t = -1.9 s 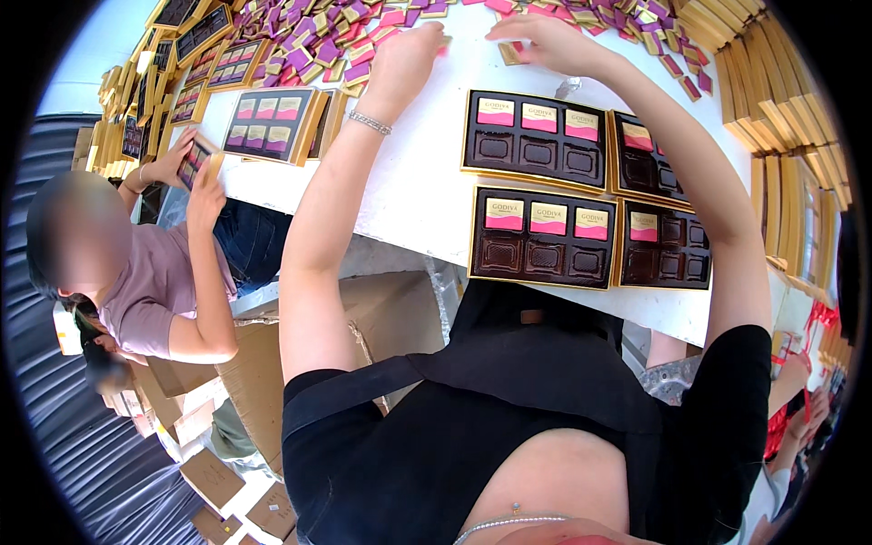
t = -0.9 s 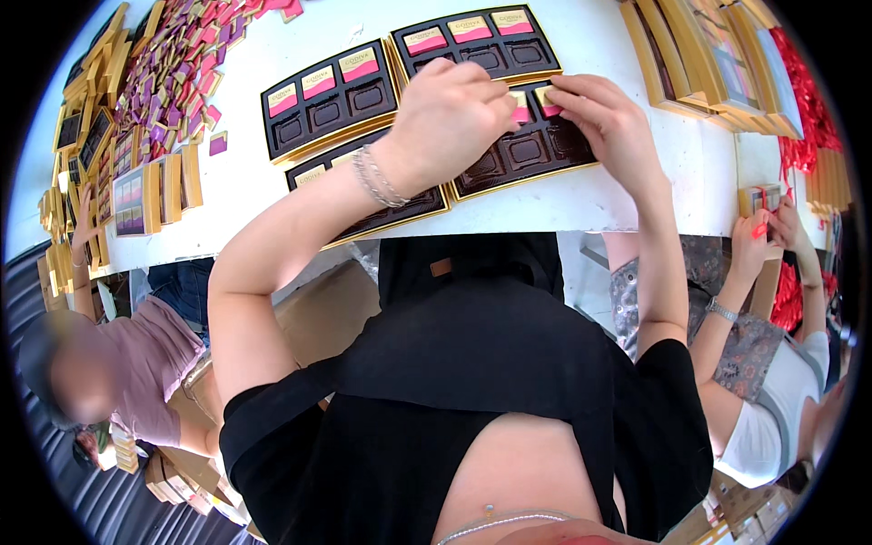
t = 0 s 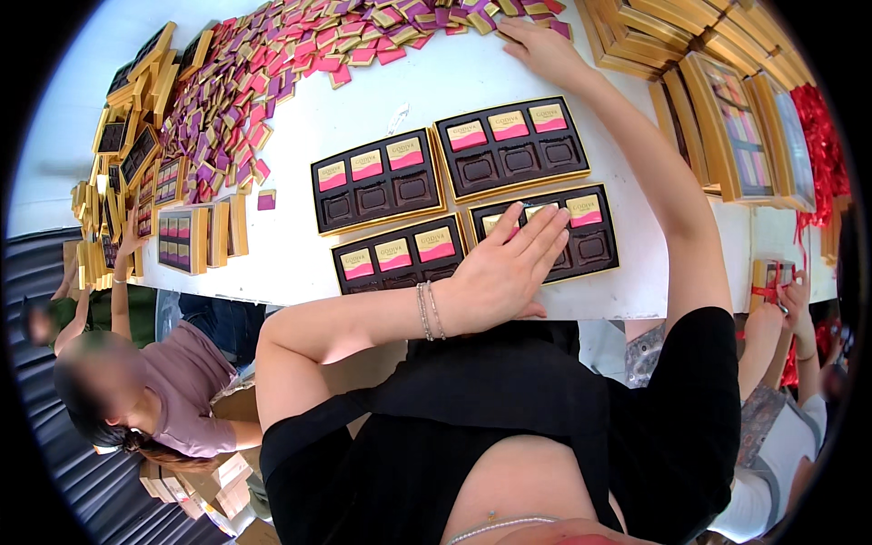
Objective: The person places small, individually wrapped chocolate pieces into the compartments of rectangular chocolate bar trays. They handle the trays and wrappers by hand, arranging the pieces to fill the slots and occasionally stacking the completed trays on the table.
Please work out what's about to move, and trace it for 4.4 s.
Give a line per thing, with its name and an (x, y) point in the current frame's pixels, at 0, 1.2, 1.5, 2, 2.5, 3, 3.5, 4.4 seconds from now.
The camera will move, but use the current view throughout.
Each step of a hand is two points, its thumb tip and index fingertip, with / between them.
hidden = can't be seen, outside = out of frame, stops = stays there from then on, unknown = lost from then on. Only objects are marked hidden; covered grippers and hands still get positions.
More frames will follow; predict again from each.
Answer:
purple and gold wrapped chocolate: hidden hidden hidden (503, 65) (524, 160) stops
purple and gold wrapped chocolate: hidden (566, 76) (573, 68) (587, 86) (556, 158) stops
purple and gold wrapped chocolate: hidden (535, 66) (539, 64) (534, 66) (534, 66) (534, 66) (505, 99) (476, 170)
purple and gold wrapped chocolate: hidden hidden hidden hidden hidden (499, 21) (468, 43) (408, 94)
left hand: (538, 317)/(561, 235) (530, 78)/(525, 47) (533, 82)/(529, 53) (503, 80)/(499, 50) (518, 177)/(518, 153) (493, 44)/(495, 26) (458, 58)/(449, 53) (413, 111)/(404, 89)
right hand: (503, 42)/(499, 21) (584, 92)/(576, 65) (572, 73)/(568, 55) (591, 96)/(590, 80) (586, 171)/(560, 154) (560, 78)/(541, 62) (520, 109)/(504, 94) (478, 28)/(473, 18)

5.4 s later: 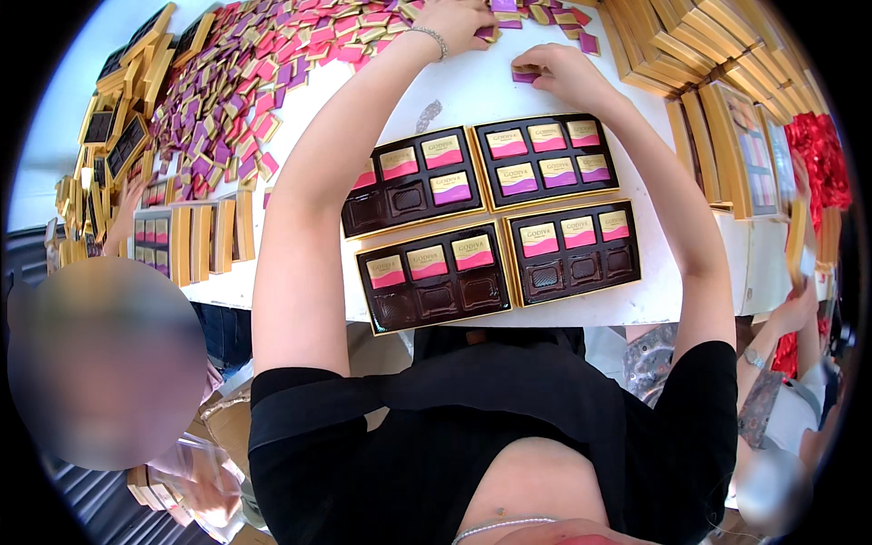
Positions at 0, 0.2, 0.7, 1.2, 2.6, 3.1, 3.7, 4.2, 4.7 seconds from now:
purple and gold wrapped chocolate: (485, 33) (508, 61) (363, 178) (381, 205) stops
purple and gold wrapped chocolate: (526, 72) (546, 81) (425, 161) (412, 198) stops
purple and gold wrapped chocolate: (281, 187) (281, 187) (281, 187) (281, 187) (302, 205) (351, 258) (374, 280) (394, 298) (394, 298)
purple and gold wrapped chocolate: hidden hidden hidden hidden (471, 61) (440, 239) (432, 290) stops
purple and gold wrapped chocolate: hidden hidden hidden hidden hidden hidden hidden (461, 50) (499, 76)
left hand: (483, 30)/(495, 15) (498, 53)/(498, 40) (367, 167)/(366, 153) (377, 205)/(380, 189) (317, 209)/(310, 178) (363, 272)/(352, 242) (414, 319)/(412, 287) (428, 41)/(433, 22) (423, 73)/(414, 61)
right hand: (541, 77)/(523, 60) (553, 90)/(535, 68) (451, 159)/(423, 144) (440, 237)/(425, 190) (483, 67)/(457, 47) (476, 230)/(443, 224) (475, 332)/(441, 285) (473, 58)/(462, 48) (503, 77)/(484, 63)

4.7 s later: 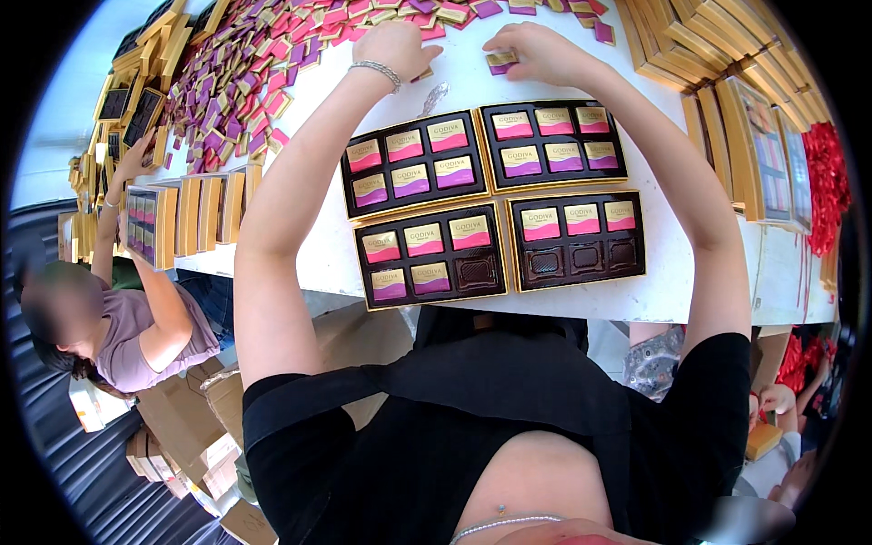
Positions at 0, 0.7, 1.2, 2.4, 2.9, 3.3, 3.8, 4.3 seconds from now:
purple and gold wrapped chocolate: (421, 72) (484, 270) hidden (472, 266) (472, 266) (472, 266) hidden hidden
purple and gold wrapped chocolate: (501, 60) (540, 257) (538, 258) (538, 258) (538, 258) (538, 258) hidden hidden
purple and gold wrapped chocolate: hidden hidden hidden (432, 52) (426, 70) (465, 70) (586, 247) hidden
purple and gold wrapped chocolate: hidden hidden hidden (517, 54) (517, 58) (510, 61) (615, 239) hidden
left hand: (424, 57)/(415, 45) (471, 280)/(475, 264) (472, 319)/(488, 272) (431, 44)/(426, 39) (410, 68)/(408, 49) (463, 85)/(462, 61) (566, 269)/(583, 243) (533, 296)/(541, 258)
right hand: (505, 61)/(485, 47) (563, 263)/(550, 250) (555, 275)/(549, 226) (518, 43)/(506, 34) (533, 59)/(513, 52) (526, 66)/(515, 61) (623, 258)/(619, 234) (606, 268)/(623, 227)

